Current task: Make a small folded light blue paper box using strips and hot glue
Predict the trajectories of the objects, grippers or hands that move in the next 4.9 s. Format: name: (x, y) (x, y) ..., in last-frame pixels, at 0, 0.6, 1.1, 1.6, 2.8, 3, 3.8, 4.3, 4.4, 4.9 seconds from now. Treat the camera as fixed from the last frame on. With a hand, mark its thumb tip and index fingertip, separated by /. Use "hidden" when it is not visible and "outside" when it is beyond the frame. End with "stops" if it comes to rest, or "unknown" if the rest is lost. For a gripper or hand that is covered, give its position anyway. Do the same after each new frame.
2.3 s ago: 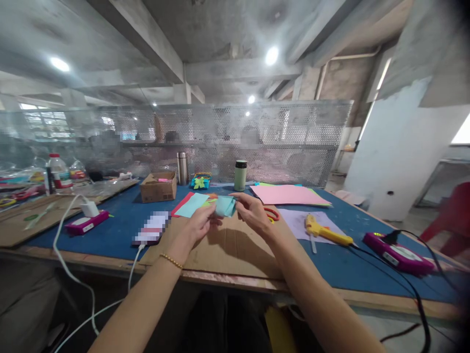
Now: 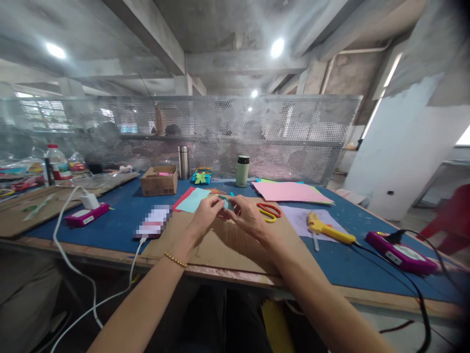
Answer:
left hand: (228, 202)/(226, 208) (232, 204)/(230, 208) (231, 203)/(232, 208) (214, 196)/(220, 195) (221, 200)/(219, 190) (223, 202)/(216, 185) (223, 212)/(221, 206) (224, 216)/(225, 209) (218, 214)/(219, 209) (202, 208)/(199, 203)
right hand: (227, 210)/(225, 204) (228, 208)/(227, 201) (230, 208)/(228, 205) (233, 202)/(234, 205) (233, 203)/(233, 203) (233, 203)/(233, 204) (243, 201)/(242, 200) (241, 201)/(240, 200) (236, 213)/(234, 215) (229, 216)/(228, 220)

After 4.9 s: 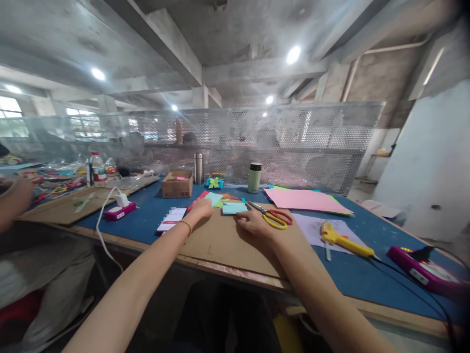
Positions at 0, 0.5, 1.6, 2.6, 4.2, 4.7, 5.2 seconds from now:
light blue paper sheet strip: (212, 198) hidden (237, 240) (238, 238) (236, 237) (236, 237) (240, 237)
right hand: (239, 220)/(238, 224) (244, 216)/(242, 218) (258, 247)/(254, 250) (262, 233)/(265, 240) (263, 231)/(265, 237) (265, 232)/(266, 236) (269, 231)/(266, 233)

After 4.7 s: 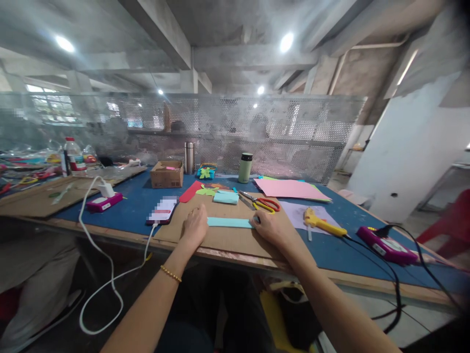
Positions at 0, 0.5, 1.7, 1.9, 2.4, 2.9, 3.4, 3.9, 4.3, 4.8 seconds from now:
left hand: (201, 216)/(204, 210) (219, 222)/(223, 222) (221, 231)/(230, 224) (221, 230)/(229, 224) (222, 231)/(230, 223) (229, 235)/(236, 225) (199, 231)/(203, 229) (242, 238)/(242, 238) (241, 238)/(243, 236) (239, 238)/(242, 233)
right hand: (256, 218)/(257, 221) (260, 217)/(256, 219) (238, 242)/(235, 237) (245, 242)/(243, 242) (245, 238)/(240, 231) (242, 239)/(237, 226) (241, 240)/(237, 227) (243, 243)/(240, 236) (253, 224)/(261, 233) (256, 234)/(265, 238)

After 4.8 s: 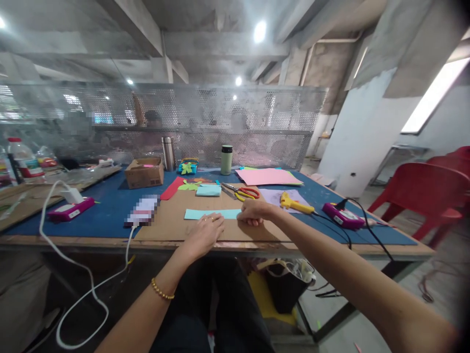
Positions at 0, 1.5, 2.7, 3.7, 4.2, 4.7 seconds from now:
light blue paper sheet strip: (213, 213) (224, 213) (220, 212) (213, 214) stops
left hand: (223, 226)/(226, 222) (217, 222)/(214, 222) (218, 214)/(215, 206) (210, 231)/(205, 219) stops
right hand: (239, 220)/(246, 223) (233, 217)/(244, 220) (234, 215)/(245, 220) (213, 230)/(211, 226) (245, 207)/(248, 209) unknown

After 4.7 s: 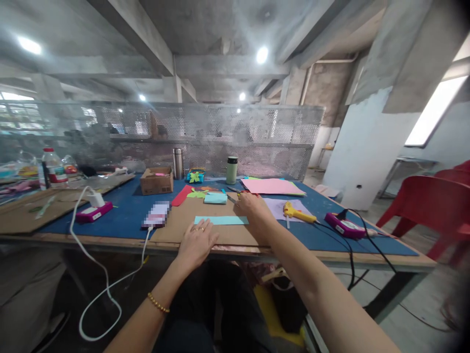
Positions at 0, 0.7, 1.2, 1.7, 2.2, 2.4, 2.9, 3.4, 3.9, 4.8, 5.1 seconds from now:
flat metal knife blade: hidden (252, 209) (264, 229) (264, 242) (261, 245) (262, 243) (261, 244) (258, 249) (256, 249) (253, 250) (250, 250)
left hand: (217, 234)/(214, 224) (219, 232)/(215, 226) (239, 237)/(241, 234) (240, 243)/(243, 235) (241, 243)/(243, 235) (241, 243)/(243, 235) (241, 244)/(243, 235) (242, 244)/(243, 234) (235, 233)/(240, 223) (229, 234)/(241, 234) (229, 234)/(241, 234)

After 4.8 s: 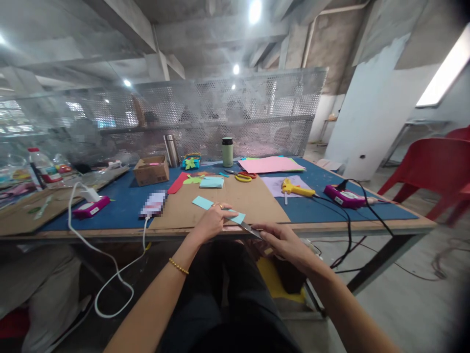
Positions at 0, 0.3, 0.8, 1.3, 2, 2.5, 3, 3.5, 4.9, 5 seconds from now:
flat metal knife blade: (250, 229) (247, 229) (247, 229) (245, 229) (243, 217) (242, 213) (242, 213) (241, 214) (245, 222) (241, 224)
left hand: (226, 216)/(239, 215) (226, 216)/(238, 215) (228, 218)/(238, 215) (232, 223)/(238, 215) (227, 210)/(237, 207) (221, 206)/(231, 205) (219, 205)/(229, 204) (219, 205)/(229, 204) (224, 217)/(231, 214) (223, 216)/(232, 211)
right hand: (258, 233)/(250, 229) (252, 229)/(244, 226) (252, 230)/(243, 227) (249, 230)/(241, 227) (249, 218)/(243, 220) (250, 213)/(244, 211) (248, 214)/(247, 217) (247, 214)/(243, 215) (249, 226)/(245, 228) (249, 227)/(243, 229)

